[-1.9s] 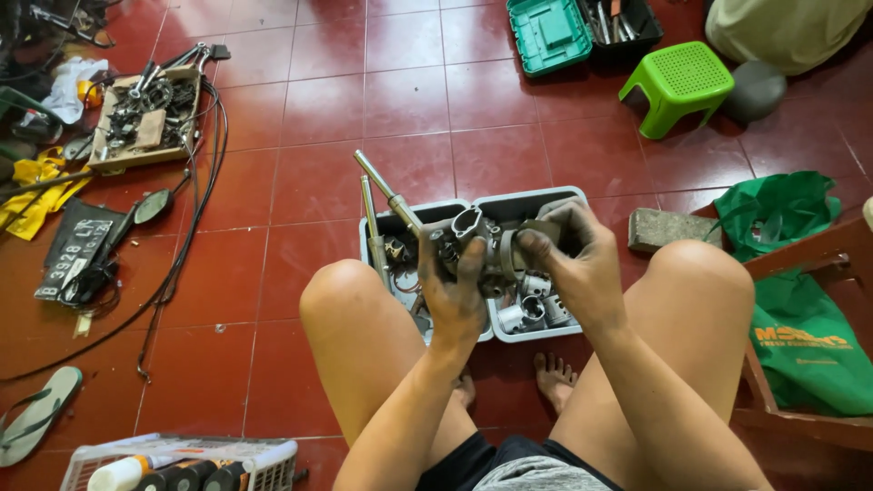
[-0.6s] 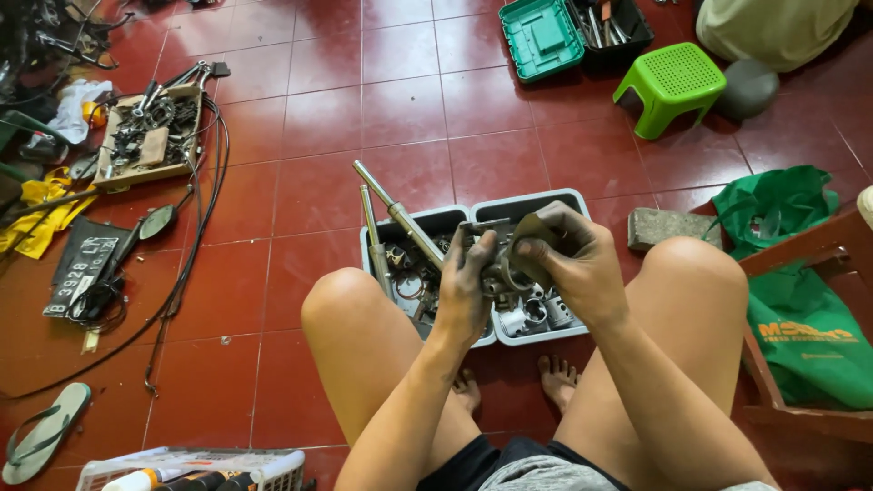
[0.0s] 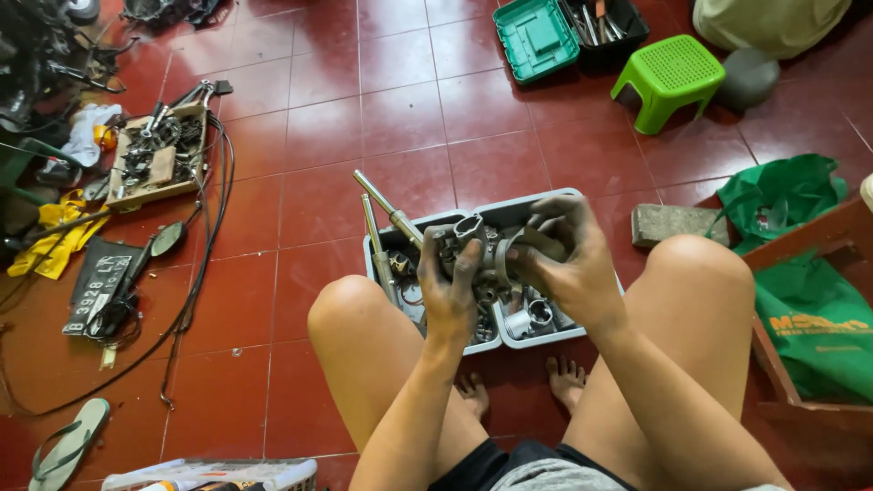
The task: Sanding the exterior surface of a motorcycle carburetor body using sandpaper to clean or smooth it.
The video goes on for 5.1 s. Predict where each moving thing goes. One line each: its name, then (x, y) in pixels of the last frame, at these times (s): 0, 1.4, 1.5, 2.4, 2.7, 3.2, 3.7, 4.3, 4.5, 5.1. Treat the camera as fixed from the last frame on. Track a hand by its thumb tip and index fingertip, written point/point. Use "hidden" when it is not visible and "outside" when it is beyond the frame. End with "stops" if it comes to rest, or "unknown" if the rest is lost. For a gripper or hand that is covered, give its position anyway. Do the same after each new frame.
gray metal carburetor body: (479, 255) (464, 258) (470, 256) (479, 252) (477, 247) (460, 244) (479, 240) (494, 262) (480, 276) (471, 277)
piece of sandpaper: (537, 245) (512, 233) (520, 226) (592, 192) (564, 220) (526, 250) (556, 231) (524, 237) (512, 260) (508, 261)
left hand: (474, 243)/(469, 232) (489, 257)/(451, 226) (498, 252)/(460, 219) (458, 242)/(477, 230) (488, 256)/(473, 227) (468, 243)/(448, 221) (511, 267)/(473, 215) (517, 282)/(500, 224) (532, 306)/(511, 245) (513, 282)/(502, 250)
right hand: (510, 247)/(540, 208) (504, 247)/(505, 275) (526, 236)/(529, 261) (595, 205)/(615, 181) (566, 215)/(572, 213) (524, 256)/(510, 246) (556, 231)/(588, 238) (531, 242)/(525, 231) (535, 287)/(508, 265) (534, 262)/(500, 263)

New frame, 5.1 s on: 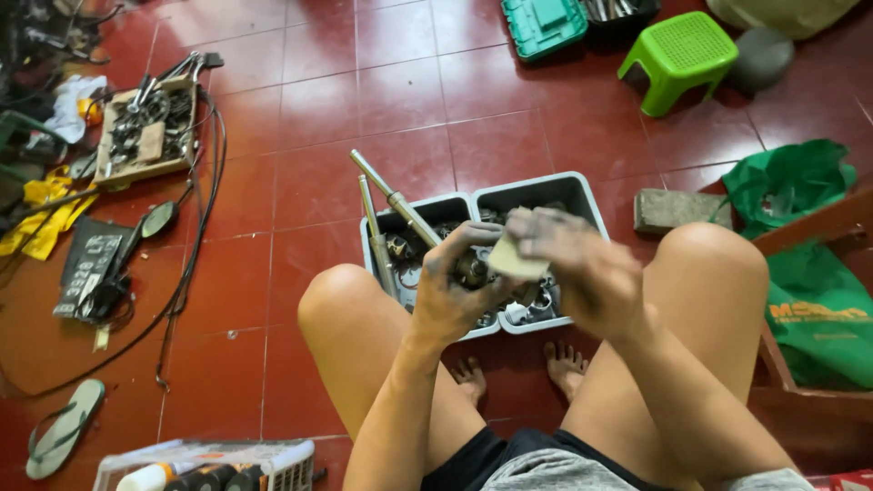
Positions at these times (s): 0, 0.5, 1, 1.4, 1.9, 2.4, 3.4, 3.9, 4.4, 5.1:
gray metal carburetor body: (477, 266) (477, 266) (489, 265) (497, 259) (497, 268) (490, 268) (488, 246) (499, 229) (494, 230) (485, 230)
piece of sandpaper: (520, 251) (527, 248) (539, 250) (545, 240) (538, 230) (523, 228) (613, 189) (583, 199) (567, 211) (581, 215)
left hand: (521, 273)/(510, 238) (516, 266)/(510, 238) (531, 272)/(523, 240) (540, 267)/(524, 230) (541, 272)/(519, 236) (539, 270)/(517, 237) (506, 246)/(495, 210) (494, 238)/(474, 193) (447, 210)/(485, 202) (479, 223)/(481, 211)
right hand: (547, 253)/(511, 253) (547, 270)/(517, 274) (551, 281)/(524, 269) (550, 295)/(535, 288) (554, 249)/(537, 245) (567, 242)/(557, 227) (650, 179)/(649, 178) (608, 187)/(605, 178) (590, 194)/(587, 187) (611, 191)/(611, 181)

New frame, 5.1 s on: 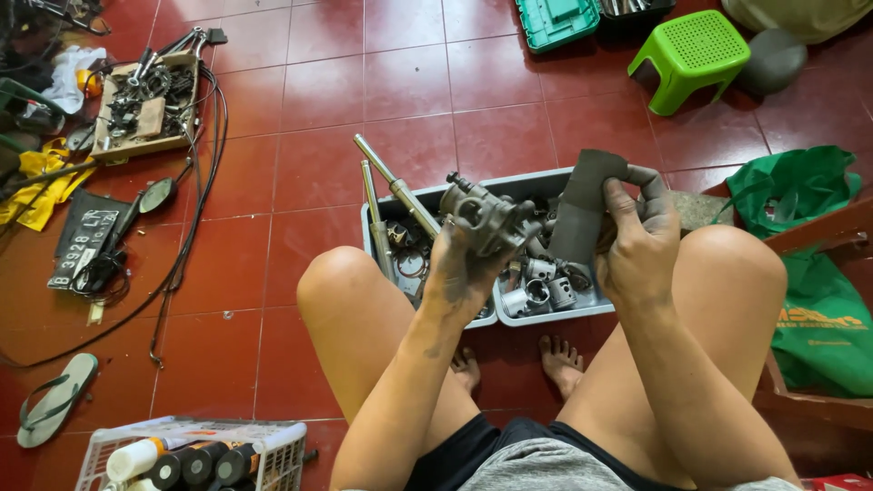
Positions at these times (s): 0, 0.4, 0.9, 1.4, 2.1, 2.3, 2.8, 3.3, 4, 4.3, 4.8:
gray metal carburetor body: (487, 218) (468, 221) (473, 234) (468, 231) (467, 231) (471, 235) (471, 232) (453, 235) (469, 248) (470, 246) (479, 246)
piece of sandpaper: (585, 206) (577, 211) (528, 230) (514, 236) (526, 239) (525, 239) (522, 240) (565, 198) (537, 230) (530, 236) (519, 248)
left hand: (481, 210)/(484, 198) (522, 239)/(477, 202) (488, 220)/(473, 215) (472, 210)/(465, 210) (452, 215)/(458, 214) (461, 215)/(468, 219) (458, 212)/(469, 219) (415, 208)/(438, 215) (456, 239)/(461, 221) (473, 239)/(464, 222) (485, 247)/(474, 229)
right hand: (617, 182)/(617, 172) (603, 191)/(613, 178) (539, 234)/(532, 231) (530, 241)/(501, 236) (513, 266)/(493, 253) (506, 261)/(484, 245) (508, 267)/(486, 255) (564, 205)/(553, 198) (529, 241)/(530, 212) (538, 232)/(523, 235) (529, 244)/(516, 247)

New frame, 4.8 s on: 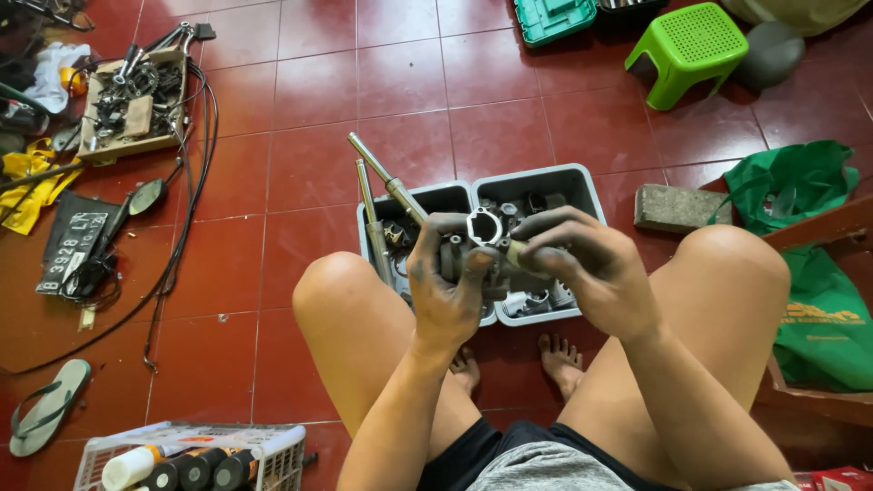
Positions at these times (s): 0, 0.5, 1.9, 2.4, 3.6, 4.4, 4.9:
gray metal carburetor body: (484, 254) (489, 249) (484, 249) (478, 247) (504, 235) (516, 230) (484, 229)
piece of sandpaper: (525, 254) (530, 251) (530, 256) (519, 247) (618, 194) (582, 212) (539, 236)
left hand: (491, 255)/(479, 234) (488, 237)/(480, 225) (476, 218)/(480, 227) (475, 229)/(478, 231) (477, 195)/(501, 197) (536, 228)/(503, 203) (454, 222)/(456, 204)
right hand: (536, 250)/(522, 253) (525, 264)/(523, 242) (517, 282)/(509, 249) (507, 263)/(504, 242) (628, 190)/(631, 162) (579, 207)/(583, 199) (545, 239)/(536, 230)

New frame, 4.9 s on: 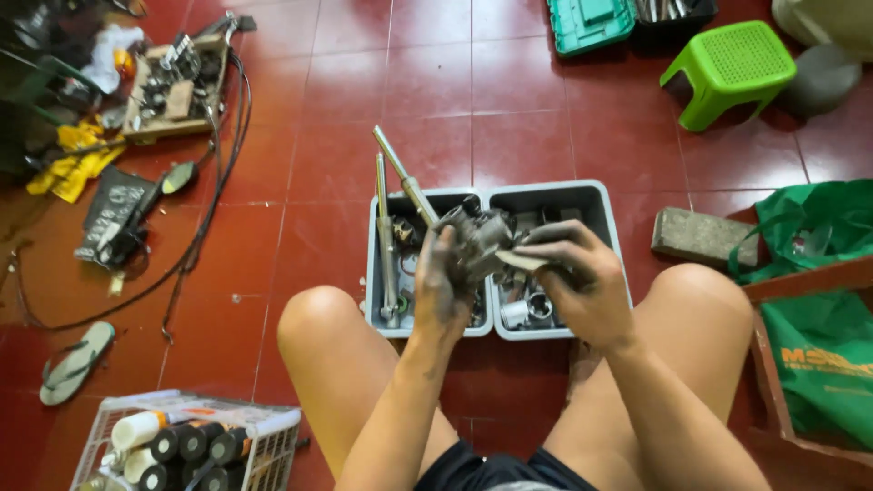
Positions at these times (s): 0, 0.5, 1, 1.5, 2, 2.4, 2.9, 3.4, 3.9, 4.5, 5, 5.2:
gray metal carburetor body: (476, 243) (456, 242) (428, 244) (442, 246) (444, 248) (429, 255) (447, 254) (435, 247) (439, 245) (433, 245) (440, 239) (436, 235)
piece of sandpaper: (522, 259) (457, 272) (466, 252) (478, 244) (458, 271) (458, 241) (484, 226) (483, 237) (495, 221) (438, 249) (449, 238) (453, 239)
left hand: (445, 234)/(451, 216) (433, 230)/(458, 215) (402, 261)/(410, 228) (405, 240)/(422, 204) (420, 233)/(441, 218) (440, 255)/(397, 231) (474, 256)/(440, 227) (474, 256)/(433, 228) (411, 223)/(426, 212) (423, 236)/(423, 218) (434, 233)/(417, 225) (426, 223)/(419, 218)
right hand: (529, 262)/(519, 253) (467, 280)/(455, 260) (472, 261)/(457, 251) (481, 251)/(474, 235) (476, 270)/(452, 262) (461, 252)/(447, 236) (486, 244)/(473, 254) (487, 264)/(477, 263) (511, 237)/(494, 223) (453, 260)/(432, 253) (463, 245)/(442, 236) (477, 262)/(466, 258)

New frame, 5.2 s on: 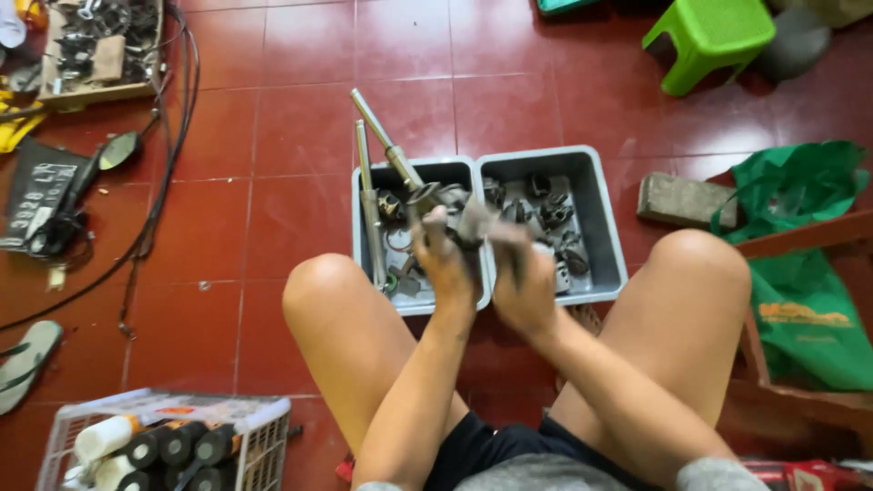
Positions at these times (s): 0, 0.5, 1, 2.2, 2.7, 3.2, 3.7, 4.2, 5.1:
gray metal carburetor body: (447, 214) (444, 219) (441, 215) (470, 223) (465, 220) (454, 222) (446, 219) (439, 218) (452, 226)
piece of sandpaper: (475, 218) (476, 226) (485, 223) (517, 225) (506, 221) (475, 225) (475, 228) (471, 231) (574, 196)
left hand: (440, 201)/(424, 196) (431, 205)/(410, 200) (452, 212)/(404, 206) (486, 227)/(446, 191) (481, 214)/(440, 188) (436, 213)/(444, 200) (438, 215)/(444, 206) (434, 211)/(439, 199) (416, 205)/(432, 194)
right hand: (503, 242)/(491, 239) (498, 248)/(485, 246) (492, 245)/(475, 234) (514, 224)/(500, 218) (508, 227)/(495, 219) (486, 241)/(475, 234) (486, 249)/(474, 245) (482, 257)/(469, 250) (613, 193)/(619, 184)

